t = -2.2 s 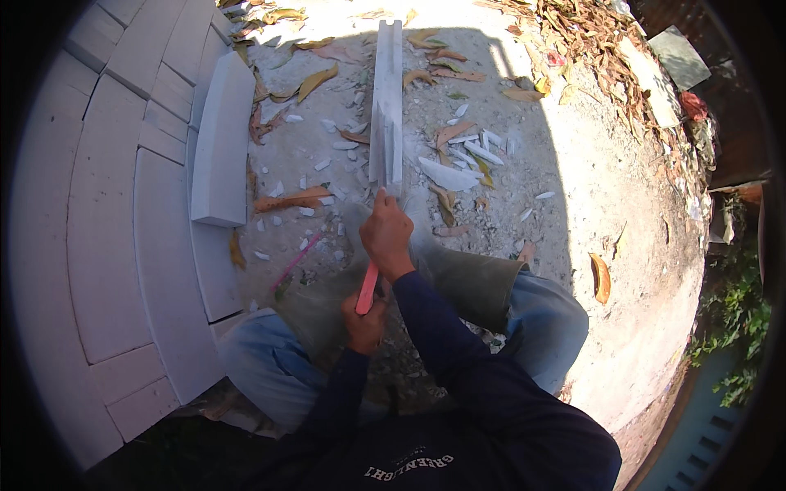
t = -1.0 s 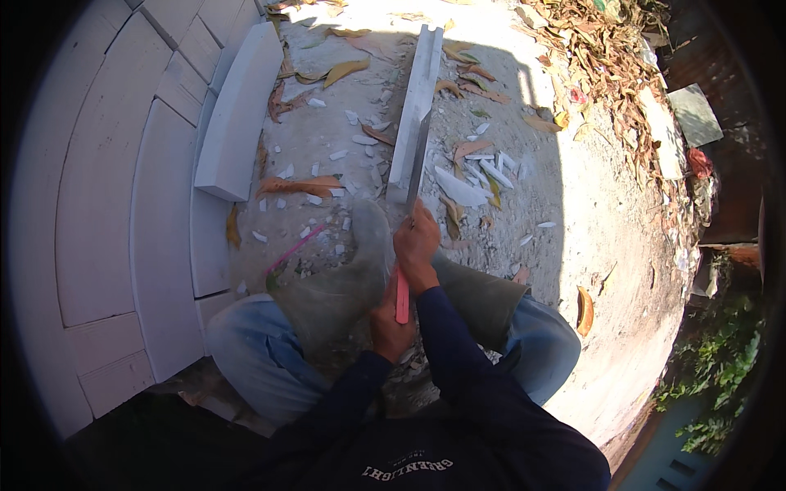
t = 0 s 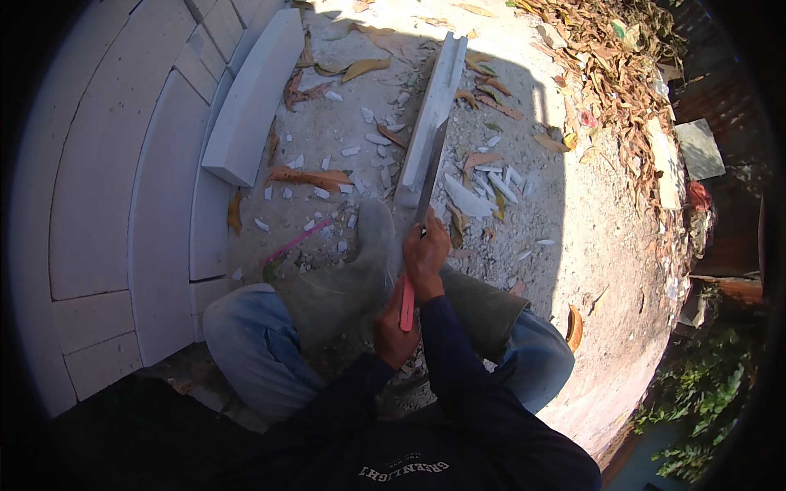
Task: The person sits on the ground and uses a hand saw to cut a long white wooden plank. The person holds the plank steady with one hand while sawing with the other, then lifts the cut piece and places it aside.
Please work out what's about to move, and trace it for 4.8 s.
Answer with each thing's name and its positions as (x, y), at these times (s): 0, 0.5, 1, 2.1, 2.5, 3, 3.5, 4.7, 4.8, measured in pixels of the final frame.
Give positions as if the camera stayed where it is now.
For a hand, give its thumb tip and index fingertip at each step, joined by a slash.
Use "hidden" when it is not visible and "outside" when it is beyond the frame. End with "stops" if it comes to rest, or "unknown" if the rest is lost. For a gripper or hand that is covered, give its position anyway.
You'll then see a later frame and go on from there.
hand saw with red handle: (422, 209) (425, 187) (422, 185) (422, 190) (422, 185) (424, 172) (426, 166) (375, 186) (370, 200)
left hand: (410, 313)/(402, 281) (413, 292)/(408, 261) (418, 271)/(409, 239) (409, 291)/(402, 257) (415, 292)/(402, 259) (388, 274)/(390, 247) (404, 268)/(404, 235) (372, 209)/(358, 221) (377, 218)/(363, 230)
right hand: (420, 225)/(428, 206) (421, 204)/(428, 189) (423, 192)/(430, 182) (419, 205)/(426, 192) (419, 204)/(425, 189) (414, 191)/(424, 175) (417, 185)/(426, 167) (449, 285)/(453, 285) (464, 297)/(463, 299)

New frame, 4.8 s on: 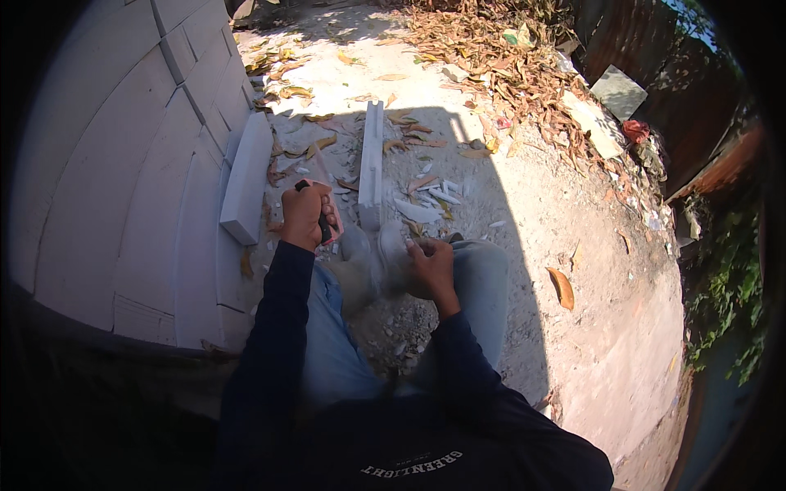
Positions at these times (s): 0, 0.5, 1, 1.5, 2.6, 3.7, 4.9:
hand saw with red handle: (321, 176) (307, 201) (280, 202) (281, 193) (287, 207) (311, 209) (389, 210)
grooved white block: (371, 163) (371, 163) (371, 163) (375, 161) (463, 215) (464, 218) (456, 207)
left hand: (326, 185)/(320, 190) (314, 202)/(305, 210) (292, 208)/(285, 217) (285, 216)/(280, 225) (274, 227)/(269, 230) (300, 230)/(295, 233) (411, 271)/(393, 232)
right hand: (408, 244)/(413, 252) (391, 278)/(402, 265) (367, 232)/(392, 225) (362, 212)/(394, 195) (502, 290)/(519, 277) (488, 303)/(511, 289) (395, 228)/(395, 230)

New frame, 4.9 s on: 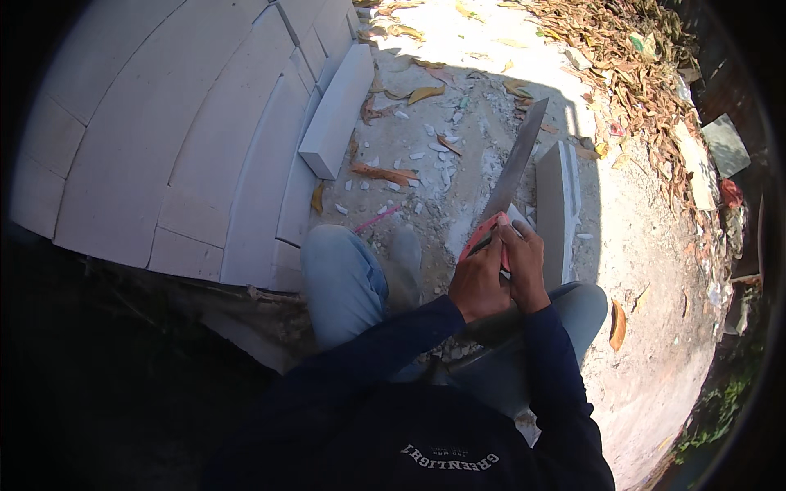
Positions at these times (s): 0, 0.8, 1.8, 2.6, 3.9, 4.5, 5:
hand saw with red handle: (502, 196) (542, 199) (547, 203) (549, 204) (559, 205) (549, 206) (550, 202)
smooth white block: (336, 110) (342, 105) (403, 169) (408, 204) (465, 189) (465, 191) (475, 169)
left hand: (504, 273)/(500, 223) (315, 143)/(299, 127) (434, 240)/(405, 237) (413, 162)/(379, 157) (482, 174)/(457, 146) (479, 168)/(455, 151) (478, 157)/(454, 139)
right hand: (502, 219)/(498, 218) (533, 248)/(531, 228) (540, 250)/(536, 230) (544, 252)/(540, 232) (551, 250)/(550, 232) (549, 253)/(546, 238) (542, 255)/(540, 237)

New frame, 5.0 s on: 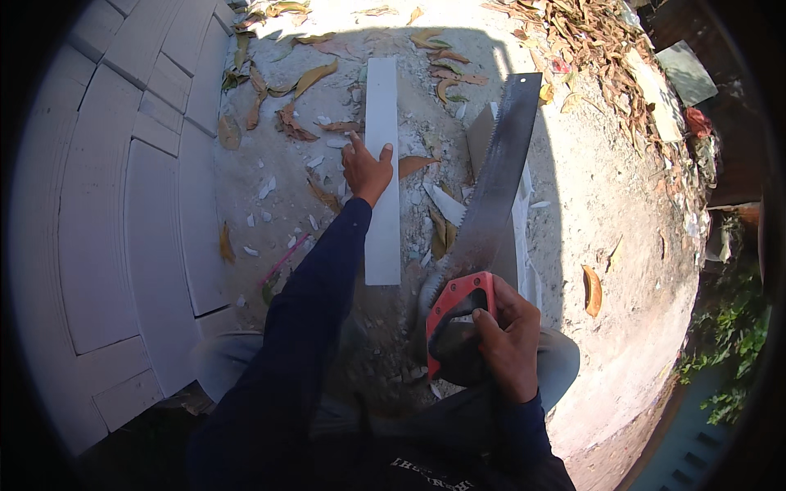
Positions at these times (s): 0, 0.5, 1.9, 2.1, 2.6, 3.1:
hand saw with red handle: (485, 227) (419, 230) (363, 258) (365, 264) (365, 257) (387, 182)
smooth white block: (382, 172) (367, 235) stops
left hand: (385, 151)/(350, 136) (441, 338)/(422, 306) (382, 319)/(379, 320) (384, 321)/(381, 319) (389, 315)/(382, 318) (412, 274)/(394, 257)
right hand: (480, 310)/(476, 280) (428, 278)/(428, 271) (372, 265)/(418, 236) (377, 279)/(409, 266) (401, 308)/(414, 303) (381, 180)/(402, 141)

